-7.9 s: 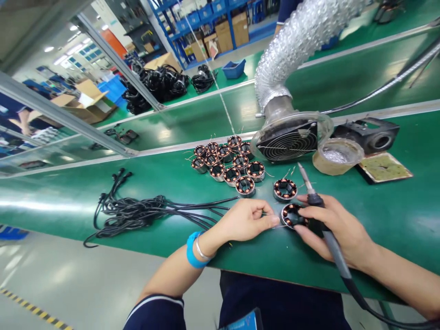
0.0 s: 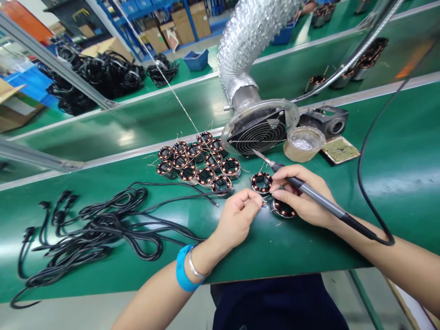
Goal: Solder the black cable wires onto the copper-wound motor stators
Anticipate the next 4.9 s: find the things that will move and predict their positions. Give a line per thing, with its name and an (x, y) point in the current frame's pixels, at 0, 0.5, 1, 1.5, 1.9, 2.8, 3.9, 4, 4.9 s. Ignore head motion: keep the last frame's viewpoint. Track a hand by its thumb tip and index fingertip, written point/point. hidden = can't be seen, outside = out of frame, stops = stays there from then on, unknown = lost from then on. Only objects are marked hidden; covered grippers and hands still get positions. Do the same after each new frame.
soldering iron: (304, 188) (341, 208) (338, 213) (338, 212) (337, 223) (340, 235) (339, 233) (341, 231) (305, 212)
thin silver solder wire: (177, 99) (175, 99) (175, 109) (176, 108) (176, 108) (176, 110) (176, 110) (176, 110) (181, 96)
left hand: (266, 197)/(260, 207) (261, 197)/(258, 208) (263, 199)/(259, 210) (262, 200)/(260, 210) (264, 199)/(262, 210) (264, 200)/(262, 211) (263, 201)/(261, 212) (263, 201)/(261, 212) (267, 211)/(263, 221)
right hand: (272, 190)/(272, 180) (311, 203)/(297, 189) (313, 208)/(303, 203) (313, 209)/(304, 203) (312, 220)/(296, 213) (318, 228)/(299, 222) (320, 227)/(301, 219) (318, 221)/(300, 211) (280, 200)/(270, 200)

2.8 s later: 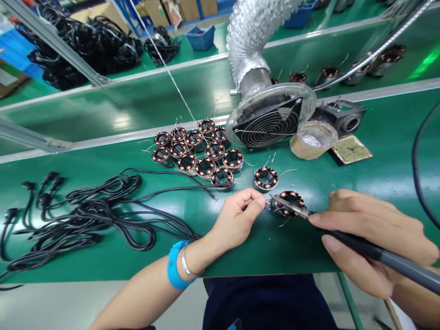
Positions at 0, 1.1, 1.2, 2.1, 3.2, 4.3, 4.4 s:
soldering iron: (356, 244) (356, 241) (358, 239) (313, 214) (311, 210) (370, 229) (369, 240)
thin silver solder wire: (176, 87) (176, 87) (175, 87) (183, 71) (172, 74) stops
left hand: (267, 197)/(264, 209) (265, 198)/(262, 209) (265, 198)/(262, 209) (269, 209)/(264, 219) (268, 200)/(263, 213) stops
right hand: (327, 232)/(310, 225) (330, 231)/(313, 222) (328, 225)/(312, 214) (285, 198)/(276, 198) (281, 202)/(278, 195) (333, 221)/(319, 217) (334, 232)/(316, 224)

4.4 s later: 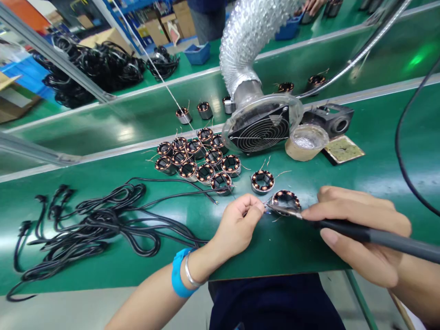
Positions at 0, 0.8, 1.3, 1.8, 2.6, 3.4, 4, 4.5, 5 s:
soldering iron: (354, 232) (359, 233) (352, 220) (309, 226) (306, 216) (369, 253) (365, 260) (371, 269) (372, 233)
thin silver solder wire: (169, 92) (169, 95) (169, 94) (177, 92) (173, 94) (175, 94) (177, 97) stops
right hand: (324, 227)/(307, 220) (330, 229)/(312, 220) (308, 204)/(307, 188) (280, 211)/(272, 216) (281, 205)/(274, 203) (334, 238)/(323, 227) (329, 243)/(316, 234) (340, 250)/(320, 242) (339, 213)/(332, 203)

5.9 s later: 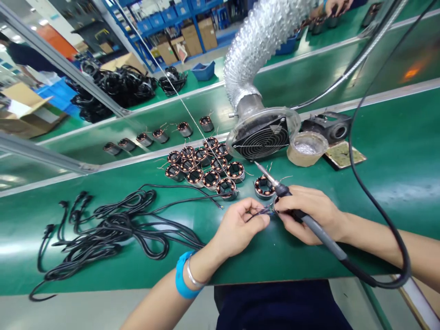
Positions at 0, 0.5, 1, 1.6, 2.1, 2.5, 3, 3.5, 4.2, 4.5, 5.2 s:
soldering iron: (304, 218) (312, 225) (306, 216) (303, 227) (337, 220) (319, 204) (313, 205) (318, 209) (316, 206) (315, 205) (325, 214)
copper-wound motor stator: (287, 209) (287, 212) (289, 217) (290, 229) (305, 246) stops
copper-wound motor stator: (265, 187) (265, 187) (265, 187) (265, 187) (265, 186) (279, 204) (283, 203) (285, 205) (287, 206) (288, 207) (291, 207)
black power cable: (183, 231) (187, 226) (189, 226) (186, 229) (223, 254) stops
black power cable: hidden hidden hidden hidden hidden hidden hidden hidden (156, 190) (119, 212) (184, 233)
thin silver solder wire: (187, 110) (183, 116) (194, 116) (182, 110) (182, 110) (182, 110) (182, 110) (182, 110) (182, 110) (182, 110) (209, 111)
left hand: (273, 215)/(264, 219) (271, 211)/(263, 219) (276, 216)/(274, 219) (268, 270)/(290, 236) (255, 193)/(258, 180) (260, 196)/(264, 199) (279, 201)/(268, 209) (283, 220)/(271, 220) (205, 199)/(208, 195) (143, 178)/(153, 180) (255, 210)/(254, 215)
right hand: (284, 210)/(277, 212) (287, 216)/(281, 219) (282, 219)/(275, 209) (285, 212)/(273, 212) (299, 219)/(297, 208) (292, 212)/(288, 196) (286, 214)/(286, 196) (288, 214)/(287, 197) unknown

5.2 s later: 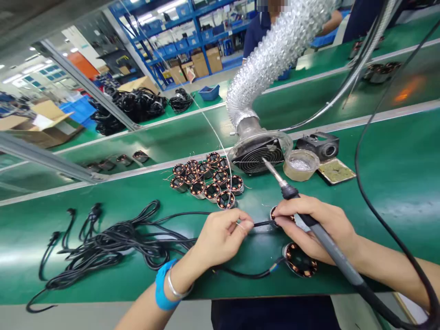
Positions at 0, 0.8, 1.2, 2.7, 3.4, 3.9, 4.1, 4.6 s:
soldering iron: (313, 225) (305, 218) (303, 221) (289, 214) (312, 211) (318, 210) (317, 213) (315, 234)
copper-wound motor stator: (283, 218) (280, 216) (278, 216) (279, 209) (276, 212) stops
thin silver solder wire: (213, 130) (206, 130) (203, 124) (200, 128) stops
left hand: (253, 221)/(253, 226) (271, 214)/(266, 227) (268, 210)/(271, 231) (259, 206)/(254, 213) (259, 204)/(255, 211) stops
right hand: (282, 216)/(277, 213) (280, 217)/(277, 207) (277, 218)/(274, 210) (270, 205)/(262, 202) (290, 205)/(276, 192) (300, 205)/(290, 203) (296, 209)/(286, 206) (296, 226)/(282, 218)

